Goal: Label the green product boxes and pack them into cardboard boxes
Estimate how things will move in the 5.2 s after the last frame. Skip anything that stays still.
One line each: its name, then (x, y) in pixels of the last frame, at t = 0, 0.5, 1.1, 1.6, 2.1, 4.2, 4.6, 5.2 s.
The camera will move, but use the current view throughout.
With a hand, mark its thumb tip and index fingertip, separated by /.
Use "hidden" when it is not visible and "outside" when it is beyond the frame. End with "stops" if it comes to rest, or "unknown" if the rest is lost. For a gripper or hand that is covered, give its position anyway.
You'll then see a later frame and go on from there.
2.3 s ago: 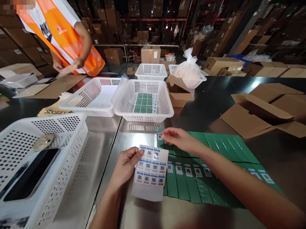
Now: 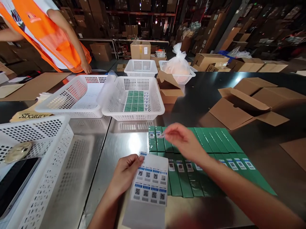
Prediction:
white sheet of QR labels: (149, 189) (149, 190) (154, 197) (164, 193) (167, 197) (204, 201) (209, 208) (201, 201)
left hand: (146, 156)/(136, 170) (146, 157)/(137, 172) (152, 163)/(142, 177) (164, 183)/(151, 190) (164, 190)/(160, 198) (200, 190)/(188, 195) (203, 194)/(194, 204) (196, 182)/(187, 194)
right hand: (164, 137)/(164, 137) (165, 133)/(169, 125) (152, 157)/(153, 158) (162, 149)/(164, 150) (173, 134)/(171, 125) (213, 133)/(206, 129) (183, 132)/(182, 129) (180, 136)/(180, 125)

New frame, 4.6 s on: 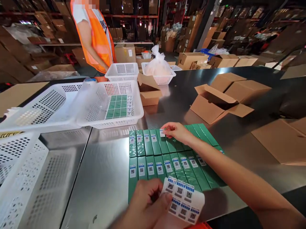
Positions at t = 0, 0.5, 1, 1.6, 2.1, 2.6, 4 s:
white sheet of QR labels: (178, 207) (170, 201) (162, 186) (162, 192) (165, 194) stops
left hand: (171, 194)/(166, 204) (165, 183)/(160, 195) (154, 168)/(151, 179) (160, 170)/(155, 181) (159, 171)/(155, 181) (162, 171)/(151, 185) (162, 172)/(155, 187)
right hand: (160, 133)/(160, 130) (160, 137)/(160, 125) (173, 161)/(173, 161) (167, 135)/(170, 126) (167, 137)/(170, 130) (178, 138)/(179, 138) (164, 159)/(165, 155)

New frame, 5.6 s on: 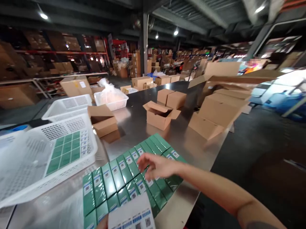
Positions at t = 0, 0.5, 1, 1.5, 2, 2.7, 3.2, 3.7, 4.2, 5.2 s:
white sheet of QR labels: hidden hidden (152, 217) (145, 217) (150, 212) (145, 215) (148, 214) (151, 213) (154, 212) (152, 220)
right hand: (143, 183)/(139, 165) (159, 204)/(153, 196) (160, 191)/(158, 188) (156, 170)/(159, 171) (145, 144)/(146, 137) (148, 188)/(146, 182) (172, 178)/(166, 169) (156, 140)/(158, 138) (151, 143)/(149, 134) (152, 167)/(153, 167)

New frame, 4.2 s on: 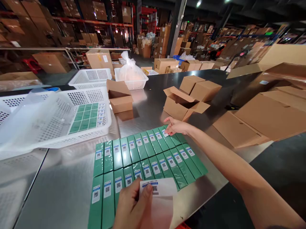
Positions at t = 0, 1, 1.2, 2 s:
white sheet of QR labels: (158, 204) (154, 210) (155, 211) (154, 215)
left hand: (150, 182)/(146, 199) (145, 178)/(141, 197) (145, 179)/(141, 198) (146, 178)/(138, 199)
right hand: (165, 133)/(164, 123) (166, 161)/(167, 161) (169, 128)/(172, 125) (164, 139)/(166, 133)

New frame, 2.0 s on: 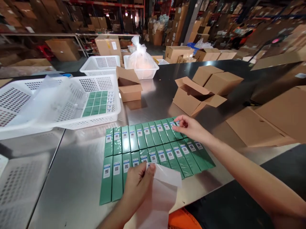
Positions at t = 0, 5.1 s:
left hand: (153, 162)/(145, 179) (102, 145)/(110, 140)

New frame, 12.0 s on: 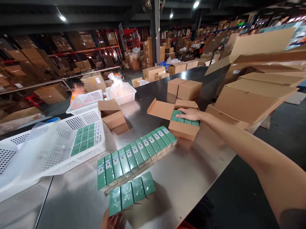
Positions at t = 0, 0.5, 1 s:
bunch of four green boxes: hidden (155, 182) (163, 164)
right hand: (176, 115)/(177, 110) (162, 178)/(150, 145) (163, 170)/(155, 146)

